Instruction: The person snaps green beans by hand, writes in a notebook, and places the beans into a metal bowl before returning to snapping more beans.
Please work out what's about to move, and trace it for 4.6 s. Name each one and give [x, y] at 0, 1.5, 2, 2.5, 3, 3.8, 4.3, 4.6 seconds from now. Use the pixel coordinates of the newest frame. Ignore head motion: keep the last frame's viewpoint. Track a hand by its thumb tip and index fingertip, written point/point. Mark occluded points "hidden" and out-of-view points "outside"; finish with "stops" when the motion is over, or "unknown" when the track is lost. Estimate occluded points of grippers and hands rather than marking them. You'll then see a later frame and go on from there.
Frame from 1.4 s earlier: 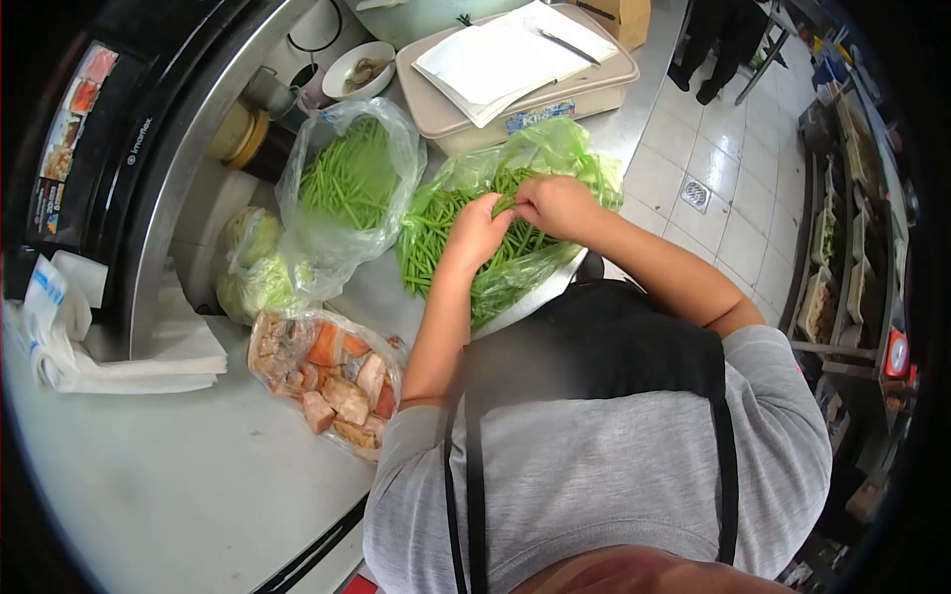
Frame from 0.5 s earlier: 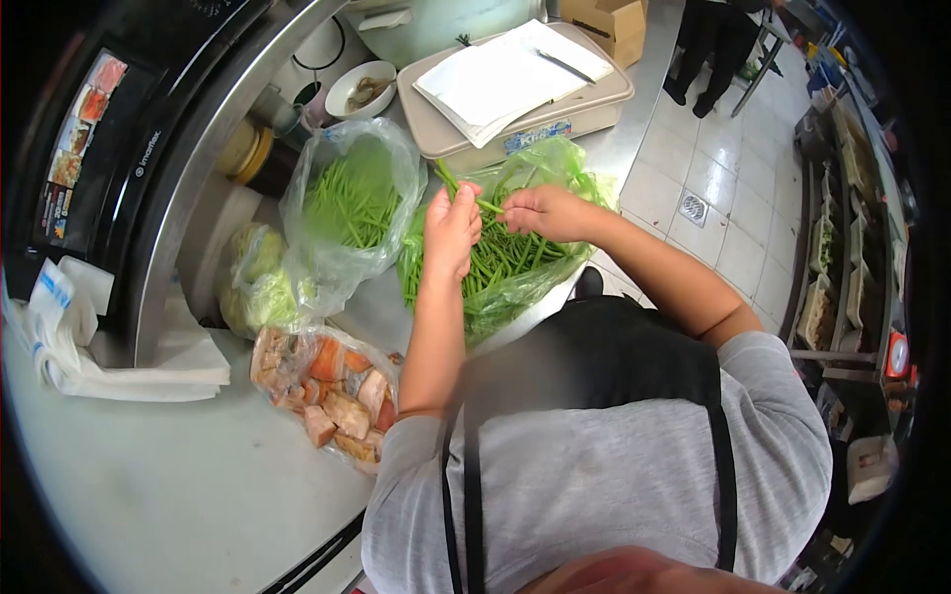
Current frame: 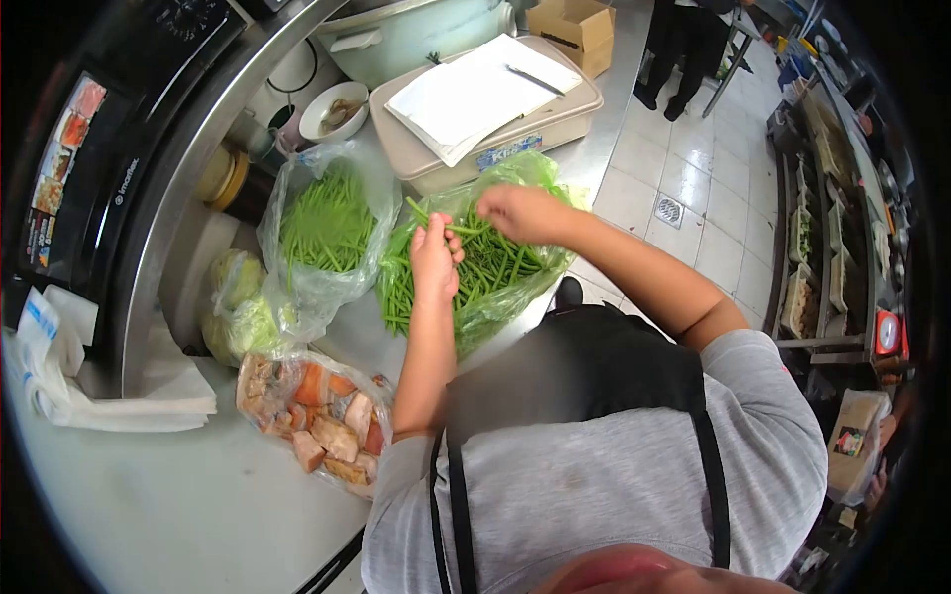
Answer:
black pen with clear end: [533, 80] [533, 80] [533, 80] [533, 80] [529, 76] [527, 81] [511, 41] [541, 60]
handful of green beans: [441, 223] [411, 217] [294, 207] hidden hidden hidden hidden hidden
left hand: [435, 213]/[446, 221] [401, 208]/[409, 207] [303, 201]/[306, 203] [375, 224]/[340, 204] [373, 225]/[341, 204] stops
right hand: [489, 218]/[485, 218] [474, 243]/[475, 253] [469, 238]/[470, 227] [479, 214]/[496, 215] [533, 92]/[546, 99] [543, 76]/[557, 79] [534, 43]/[537, 52] [536, 50]/[537, 65]

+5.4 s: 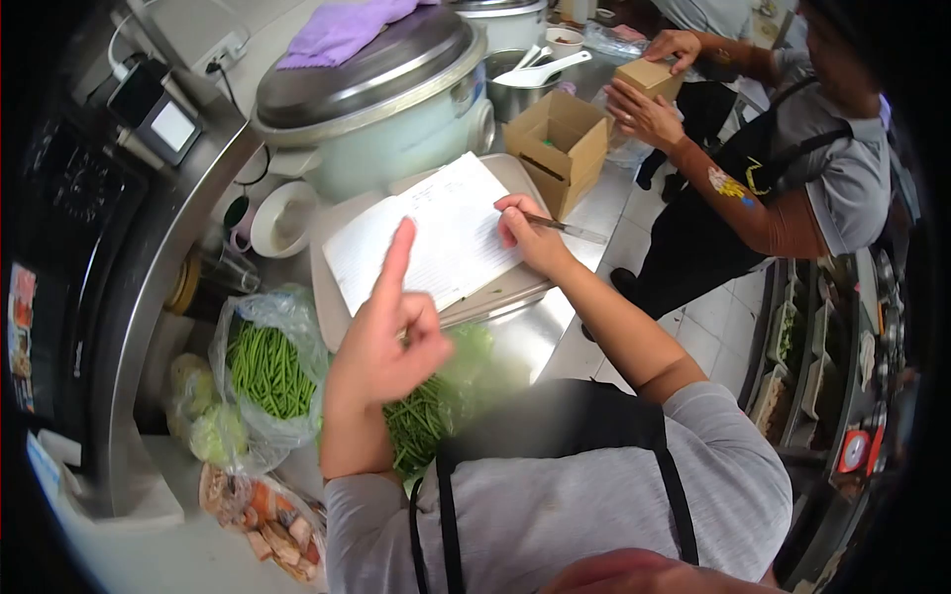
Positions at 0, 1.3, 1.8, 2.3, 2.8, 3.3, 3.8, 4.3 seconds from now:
black pen with clear end: [553, 224] [539, 227] [603, 265] [650, 297] [597, 367] [588, 364] [656, 307] [594, 297]

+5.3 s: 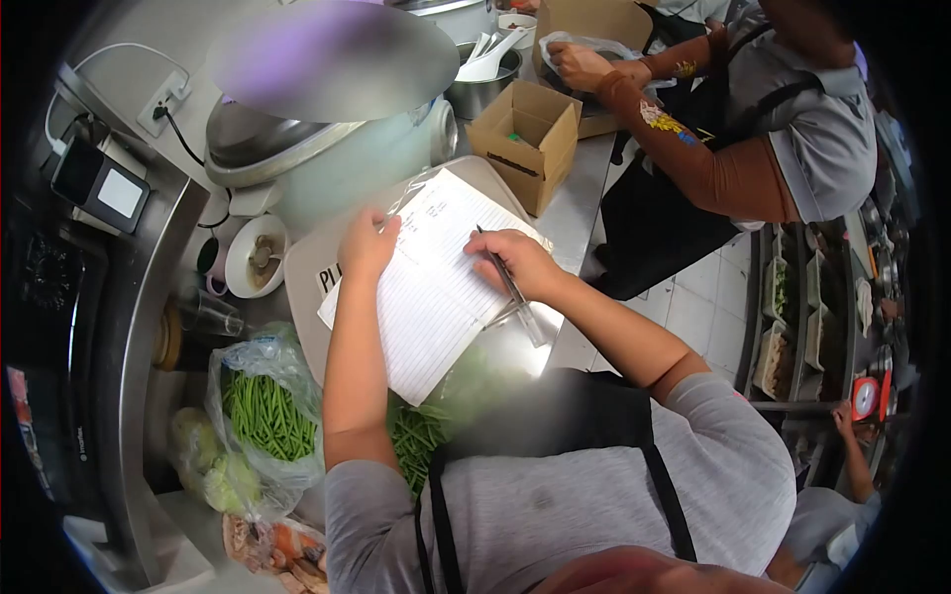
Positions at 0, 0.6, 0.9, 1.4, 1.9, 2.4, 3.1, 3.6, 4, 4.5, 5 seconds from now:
left hand: [396, 221]/[377, 220] [384, 219]/[369, 219] stops

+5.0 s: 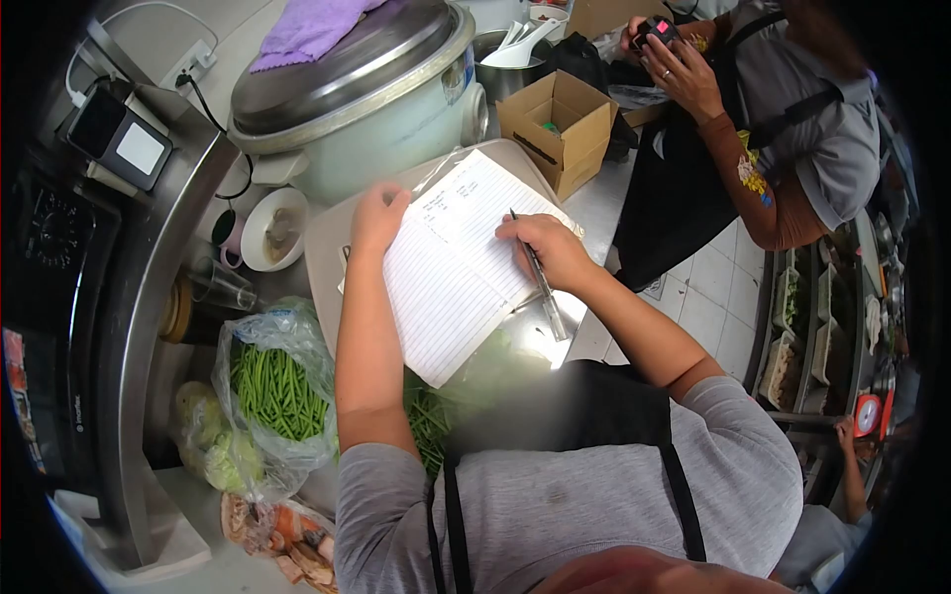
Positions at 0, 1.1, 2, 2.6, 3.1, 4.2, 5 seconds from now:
black pen with clear end: [538, 272] [538, 272] [537, 272] [538, 272] [594, 175] [617, 80] [618, 62]
right hand: [521, 255]/[507, 238] [522, 253]/[508, 236] [522, 254]/[507, 237] [522, 256]/[507, 238] [577, 134]/[571, 106] [618, 55]/[635, 39] [622, 41]/[650, 41]

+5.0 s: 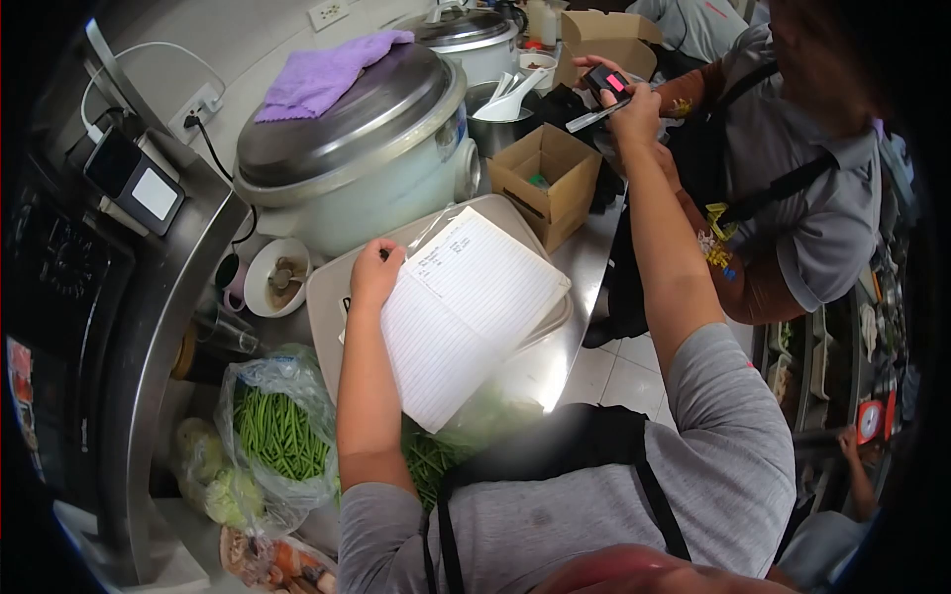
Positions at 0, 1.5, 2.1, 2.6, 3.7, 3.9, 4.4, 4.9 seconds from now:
black pen with clear end: [602, 113] [461, 216] [459, 225] [459, 225] [481, 218] [477, 224] [475, 234] [480, 257]
open lined notebook: [455, 313] [454, 323] [455, 328] [455, 328] [456, 327] [453, 321] [448, 315] [439, 325]
left hand: [399, 250]/[393, 250] [421, 272]/[400, 249] [422, 273]/[401, 252] [423, 274]/[402, 252] [422, 273]/[405, 250] [421, 272]/[403, 249] [419, 266]/[400, 248] [375, 391]/[357, 378]
right hand: [605, 93]/[631, 89] [419, 253]/[435, 256] [427, 263]/[438, 264] [428, 262]/[440, 264] [433, 247]/[447, 249] [428, 244]/[440, 249] [487, 265]/[498, 260] [499, 277]/[504, 251]

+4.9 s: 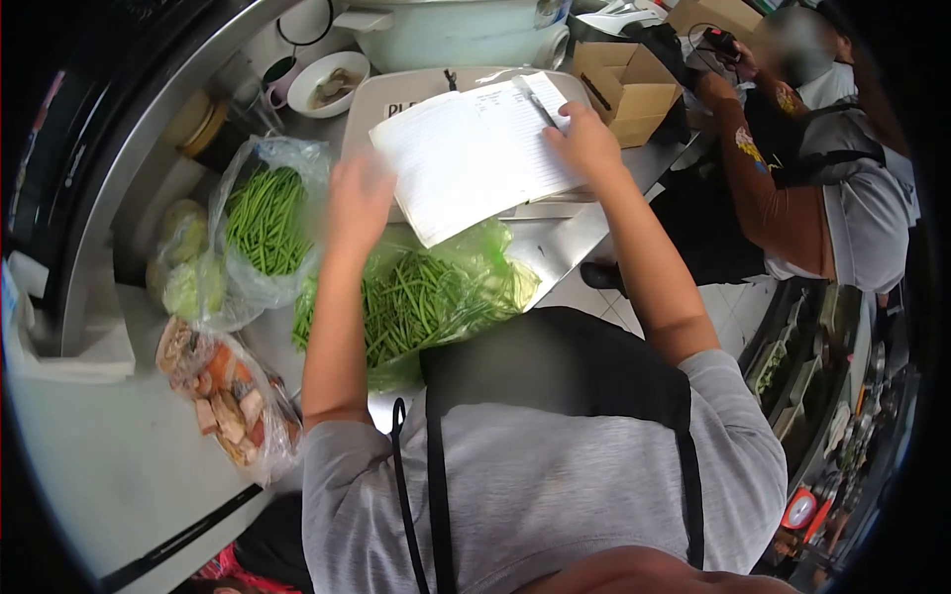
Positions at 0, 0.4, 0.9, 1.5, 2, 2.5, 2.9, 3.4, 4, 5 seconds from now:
handful of green beans: hidden [388, 294] [356, 309] [367, 316] [324, 328] [350, 324] [355, 327] [338, 319] [337, 334] [319, 317]
left hand: [391, 179]/[378, 163] [394, 302]/[386, 293] [384, 312]/[380, 300] [351, 298]/[363, 296] [321, 312]/[329, 312] [354, 321]/[356, 319] [341, 319]/[348, 318] [349, 327]/[333, 322] [347, 347]/[337, 338] [327, 320]/[330, 317]
right hand: [552, 131]/[566, 114] [439, 241]/[441, 237] [365, 300]/[370, 298] [390, 282]/[388, 289] [392, 331]/[398, 318] [372, 323]/[375, 311] [372, 330]/[381, 322] [367, 320]/[374, 312] [375, 314]/[382, 305] [370, 323]/[372, 326]

